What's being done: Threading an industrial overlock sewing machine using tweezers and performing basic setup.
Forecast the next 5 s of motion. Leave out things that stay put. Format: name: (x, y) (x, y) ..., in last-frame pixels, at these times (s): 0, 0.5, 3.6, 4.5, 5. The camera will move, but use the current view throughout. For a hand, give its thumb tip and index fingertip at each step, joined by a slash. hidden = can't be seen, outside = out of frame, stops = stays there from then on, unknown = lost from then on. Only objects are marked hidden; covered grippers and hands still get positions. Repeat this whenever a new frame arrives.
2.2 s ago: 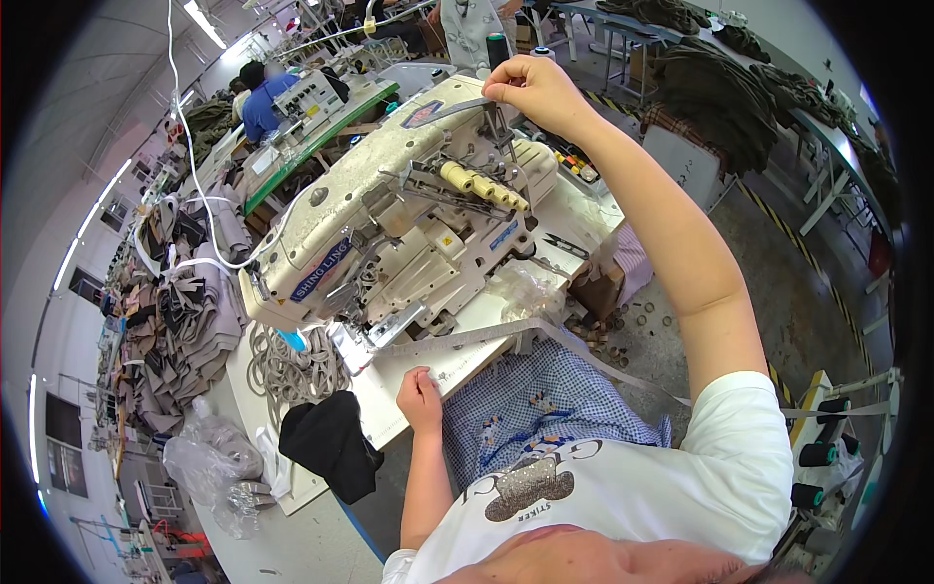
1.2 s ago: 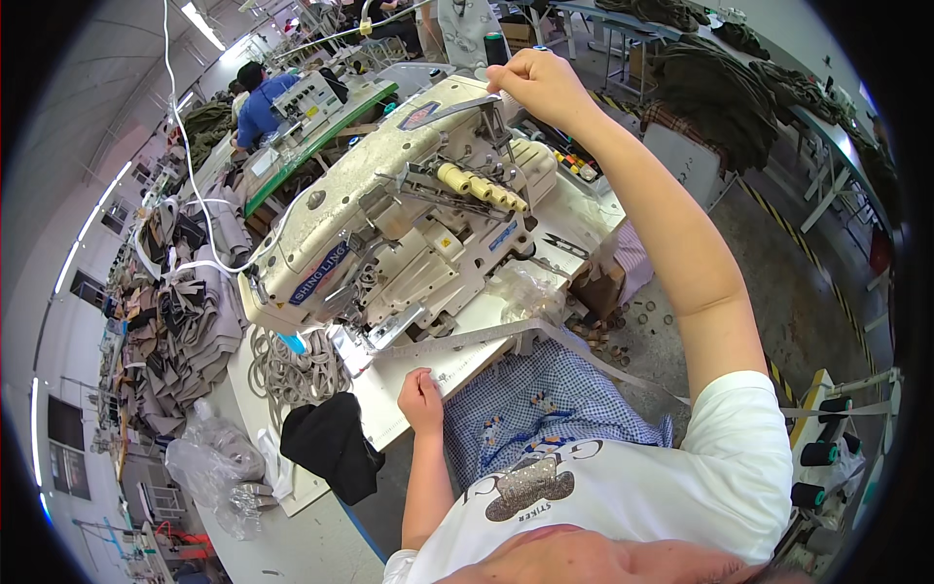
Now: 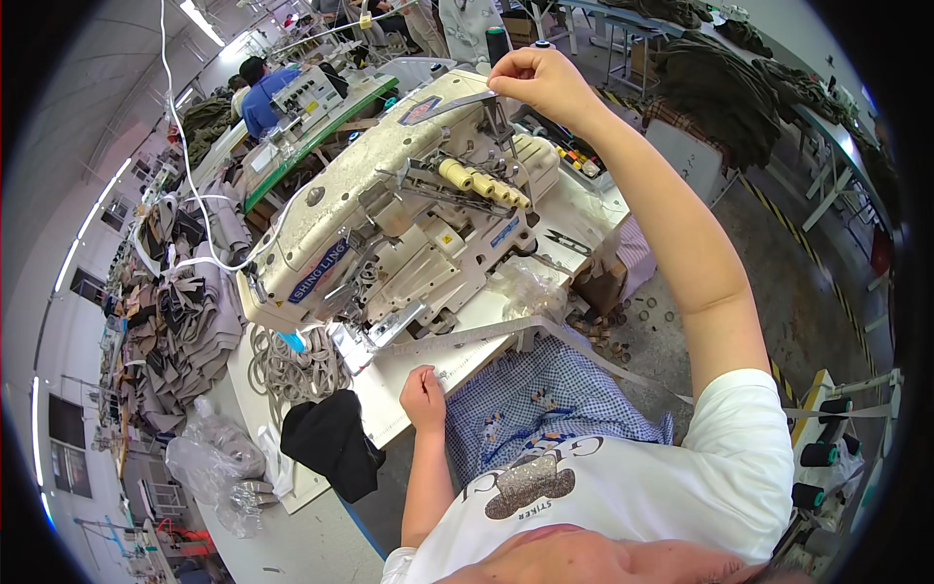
left hand: (428, 370)/(431, 370) (428, 370)/(430, 370) (376, 375)/(392, 384) stops
right hand: (492, 85)/(492, 83) (512, 83)/(519, 80) (467, 25)/(467, 17) (464, 31)/(476, 28) (483, 2)/(492, 11)

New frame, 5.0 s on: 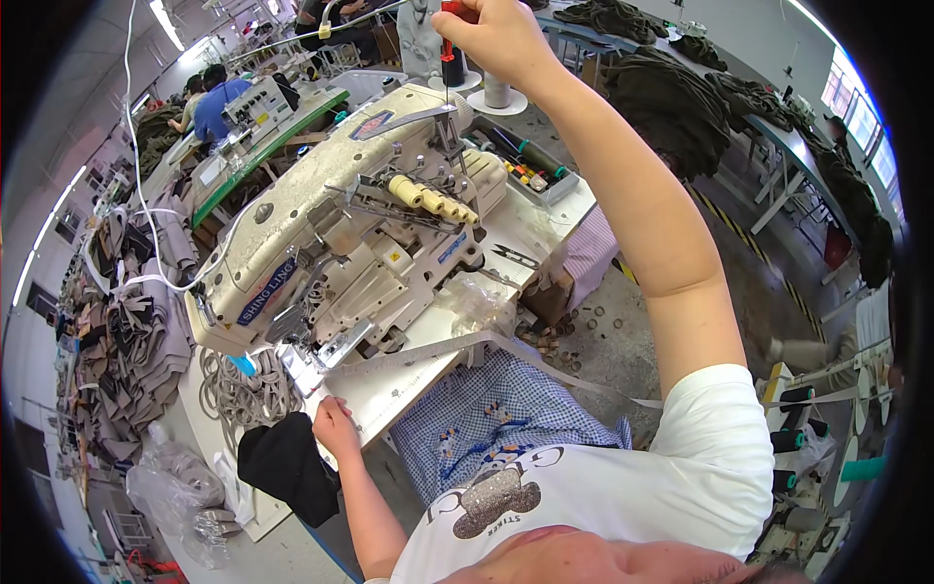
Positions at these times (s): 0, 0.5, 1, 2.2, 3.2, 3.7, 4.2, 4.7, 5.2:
red-handled screwdriver: (447, 55) (442, 58) (436, 75) (437, 74) (561, 262) (679, 352) (696, 336) (680, 283) (637, 221)
right hand: (440, 16)/(448, 26) (432, 17)/(444, 30) (414, 46)/(427, 42) (414, 50)/(434, 56) (575, 254)/(560, 254) (753, 436)/(767, 433) (764, 400)/(786, 408) (755, 324)/(763, 336) (701, 231)/(710, 240)

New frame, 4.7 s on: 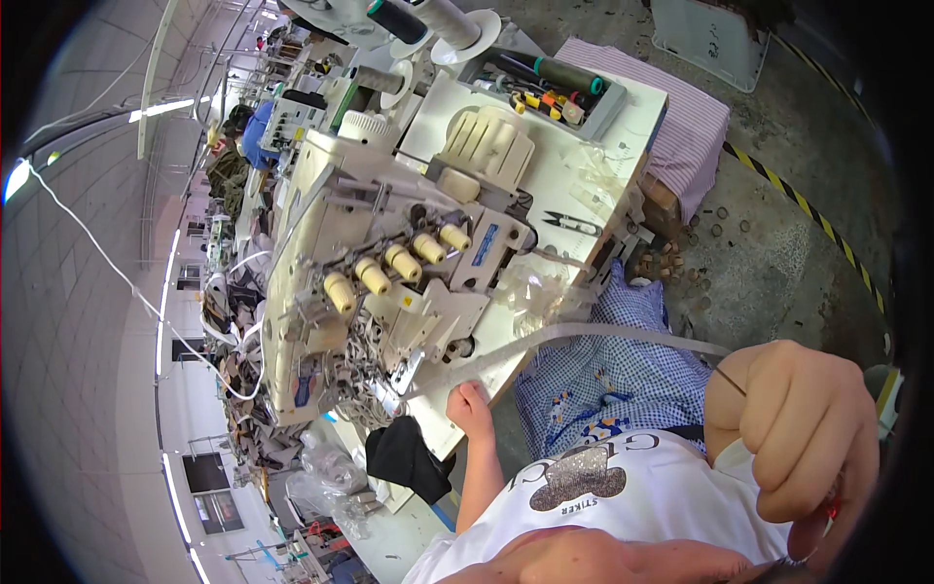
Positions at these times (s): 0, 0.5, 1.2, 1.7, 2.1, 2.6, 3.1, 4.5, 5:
red-handled screwdriver: (738, 388) (690, 218) (640, 144) (615, 123) (597, 130) (619, 118) (606, 116) (619, 91) (589, 66)
left hand: (463, 382)/(477, 389) (466, 389)/(475, 397) (463, 394)/(476, 405) (464, 398)/(475, 405) (467, 394)/(476, 397) (466, 397)/(476, 399) (471, 401)/(477, 404) stops
right hand: (773, 565)/(785, 567) (799, 296)/(815, 320) (635, 134)/(618, 158) (607, 119)/(604, 120) (588, 133)/(588, 119) (618, 114)/(616, 112) (607, 109)/(605, 115) (624, 77)/(618, 87) (585, 68)/(588, 59)

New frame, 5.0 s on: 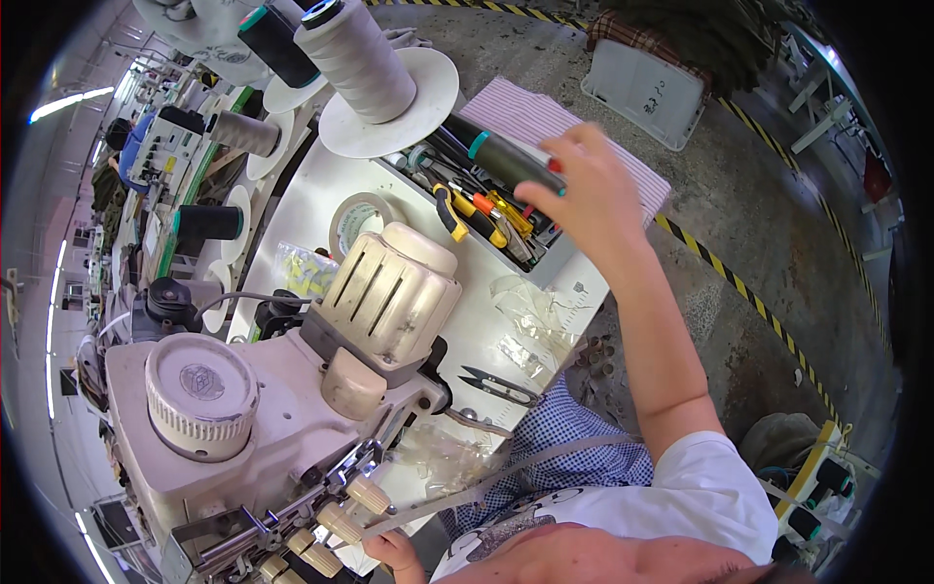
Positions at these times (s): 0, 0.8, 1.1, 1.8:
olive green thread spool: (517, 165) (595, 114) (642, 131) (582, 130)
right hand: (548, 168)/(555, 154) (593, 117)/(585, 128) (640, 139)/(623, 140) (569, 143)/(575, 138)

